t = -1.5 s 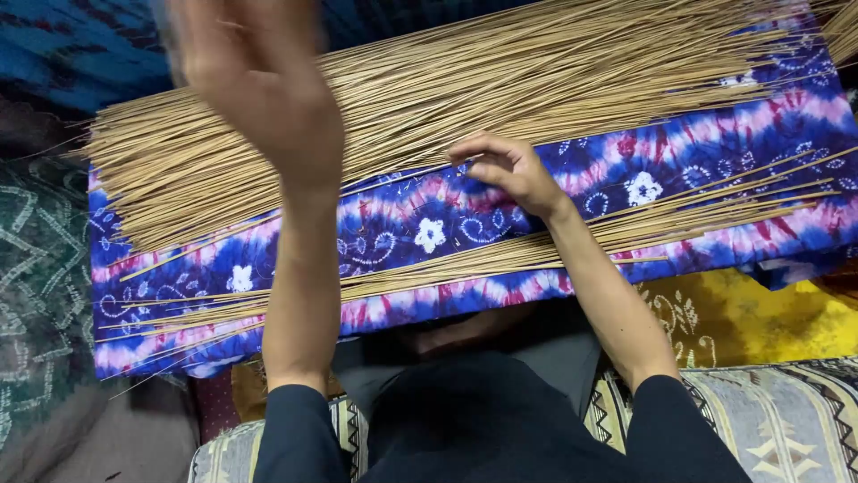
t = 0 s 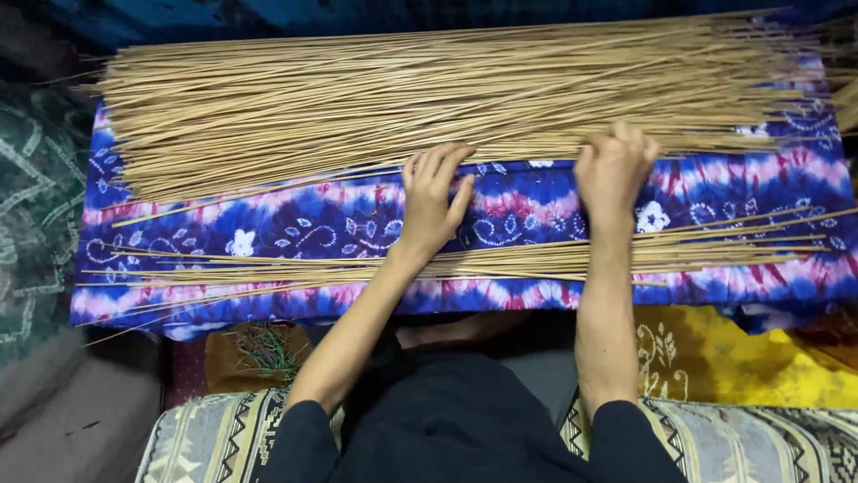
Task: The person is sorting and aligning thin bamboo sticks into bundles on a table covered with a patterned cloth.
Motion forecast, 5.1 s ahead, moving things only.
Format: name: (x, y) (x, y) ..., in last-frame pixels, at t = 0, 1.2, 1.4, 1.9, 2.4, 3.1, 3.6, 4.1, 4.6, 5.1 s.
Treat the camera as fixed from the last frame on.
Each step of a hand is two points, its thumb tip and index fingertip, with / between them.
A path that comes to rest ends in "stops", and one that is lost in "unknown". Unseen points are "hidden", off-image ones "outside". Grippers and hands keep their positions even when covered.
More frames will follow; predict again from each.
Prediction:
single thin bamboo stick: (335, 178) (297, 191) (297, 192) (297, 198) (297, 196) (297, 201) stops
left hand: (471, 179)/(474, 150) (466, 181)/(467, 177) (467, 183)/(472, 180) (465, 180)/(468, 178) (468, 182)/(473, 177) (473, 182)/(475, 179) (469, 176)/(466, 179) (467, 182)/(470, 174) (466, 183)/(470, 181) (468, 187)/(471, 182)
right hand: (592, 150)/(586, 148) (513, 175)/(505, 168) (492, 177)/(483, 170) (505, 174)/(497, 169) (499, 176)/(495, 172) (498, 180)/(492, 173) (486, 181)/(485, 181) (505, 171)/(502, 166) (503, 177)/(502, 173) (502, 179)/(500, 175)

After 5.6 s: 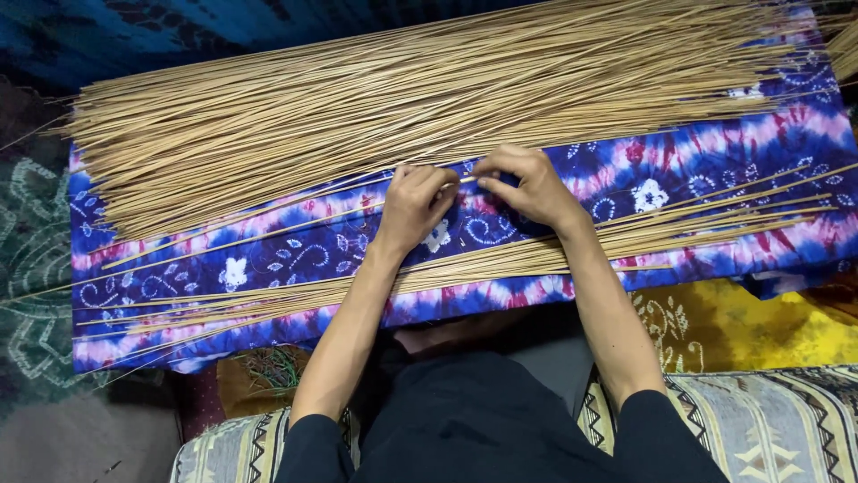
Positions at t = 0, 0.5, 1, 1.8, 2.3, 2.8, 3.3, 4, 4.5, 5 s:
single thin bamboo stick: (275, 231) (309, 220) (273, 226) (328, 193) (275, 223) (276, 219) (274, 225) (293, 217) (314, 214) (331, 212)
left hand: (456, 188)/(459, 183) (448, 182)/(449, 176) (454, 190)/(456, 186) (410, 160)/(413, 154) (452, 190)/(452, 183) (446, 188)/(448, 184) (448, 187)/(451, 182) (452, 190)/(455, 185) stops
right hand: (475, 183)/(470, 174) (586, 130)/(574, 128) (505, 183)/(498, 176) (613, 123)/(603, 132) (499, 179)/(489, 173) (484, 179)/(480, 170) (494, 171)/(490, 165) (469, 191)/(470, 188) stops

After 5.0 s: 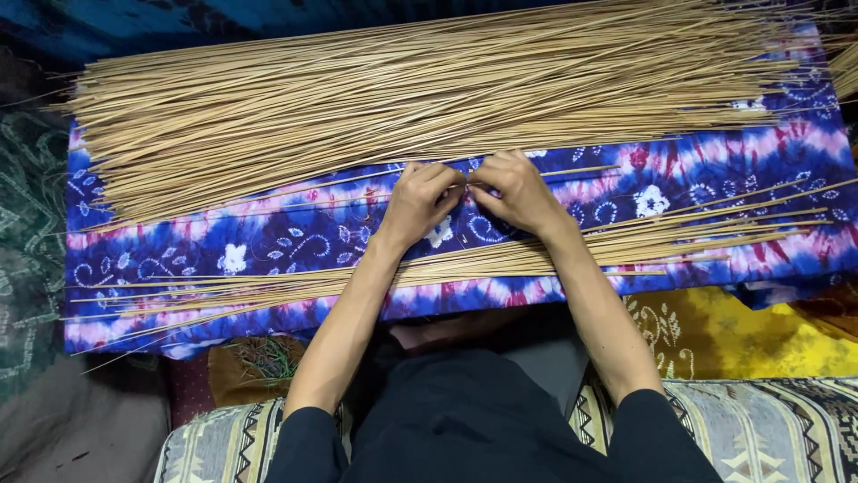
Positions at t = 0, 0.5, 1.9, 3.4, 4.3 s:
single thin bamboo stick: (335, 201) (348, 201) (350, 195) (378, 196) (388, 190)

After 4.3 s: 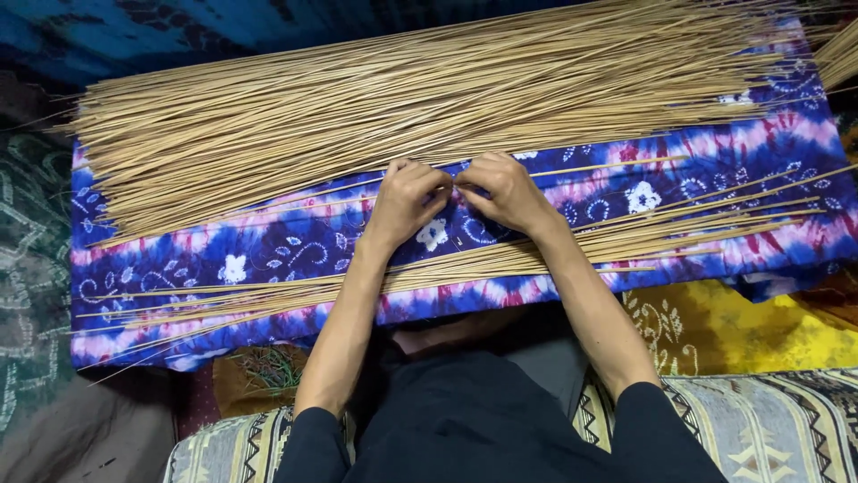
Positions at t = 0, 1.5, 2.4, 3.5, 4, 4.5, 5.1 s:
single thin bamboo stick: (382, 196) (464, 201) (532, 178) (555, 182) (562, 180) (573, 184) (572, 183)
left hand: (447, 193)/(448, 188) (428, 212)/(429, 207) (420, 209)/(419, 208) (420, 208)/(416, 206) (425, 210)/(421, 209) (433, 213)/(428, 212) (419, 211)/(415, 208)
right hand: (459, 191)/(459, 187) (446, 206)/(449, 206) (455, 200)/(457, 201) (452, 200)/(455, 201) (447, 206)/(454, 207) (439, 213)/(443, 216) (454, 204)/(458, 206)

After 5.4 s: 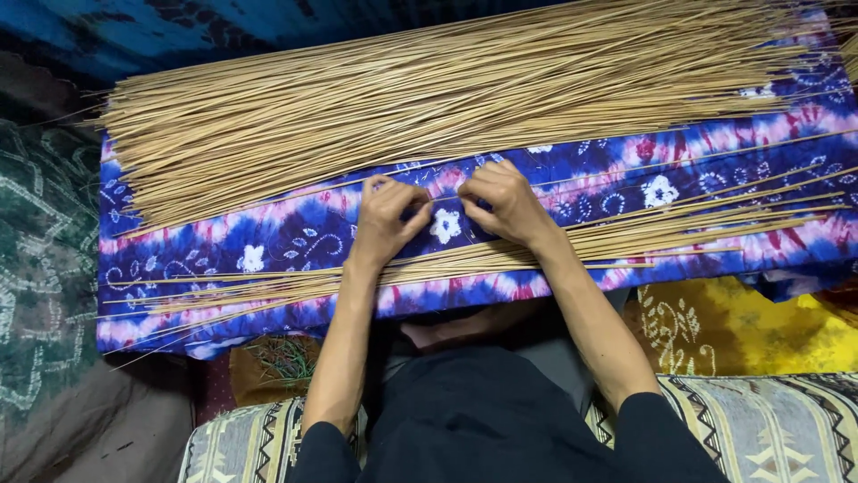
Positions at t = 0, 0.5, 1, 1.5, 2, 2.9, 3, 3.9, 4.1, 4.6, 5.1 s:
single thin bamboo stick: (590, 174) (587, 176) (585, 180) (588, 181) (570, 180) (543, 185) (538, 185) (468, 193) (448, 197) (448, 194) (404, 210)
left hand: (432, 204)/(428, 202) (378, 199)/(369, 199) (438, 211)/(443, 204) (410, 206)/(412, 204) (394, 205)/(396, 202) (378, 208)/(378, 203) (363, 208)/(364, 203) (387, 211)/(389, 205) (423, 209)/(425, 203) (438, 202)/(439, 197) (449, 206)/(450, 205)

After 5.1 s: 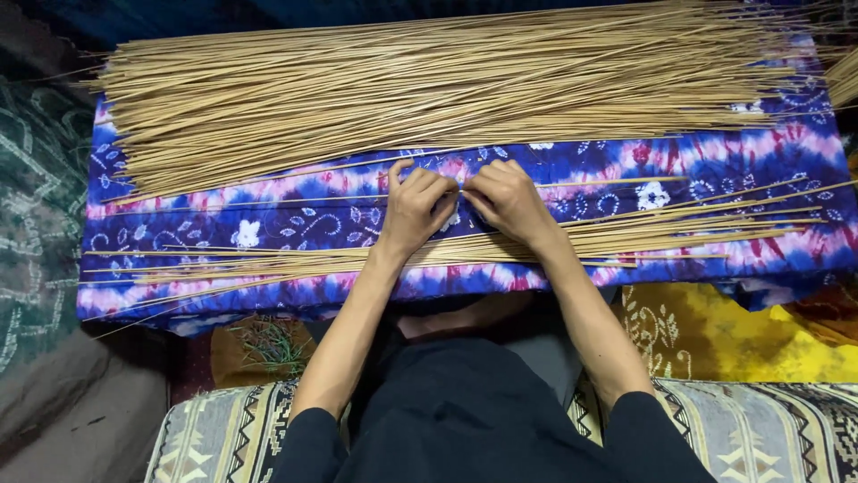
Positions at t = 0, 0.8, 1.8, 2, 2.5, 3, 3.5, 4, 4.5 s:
single thin bamboo stick: (409, 195) (378, 195) (356, 199) (349, 199) (370, 199) (361, 200) (348, 201) (343, 199) (349, 222)
left hand: (453, 193)/(454, 191) (446, 193)/(447, 190) (435, 194)/(434, 190) (437, 193)/(435, 191) (443, 193)/(441, 189) (443, 192)/(445, 189) (441, 193)/(441, 191) (437, 189)/(436, 189) (452, 218)/(457, 219)
right hand: (465, 192)/(467, 192) (469, 190)/(470, 189) (458, 187)/(463, 186) (459, 189)/(463, 188) (477, 187)/(479, 185) (477, 185)/(479, 184) (486, 185)/(487, 183) (619, 160)/(641, 161) (517, 217)/(511, 213)

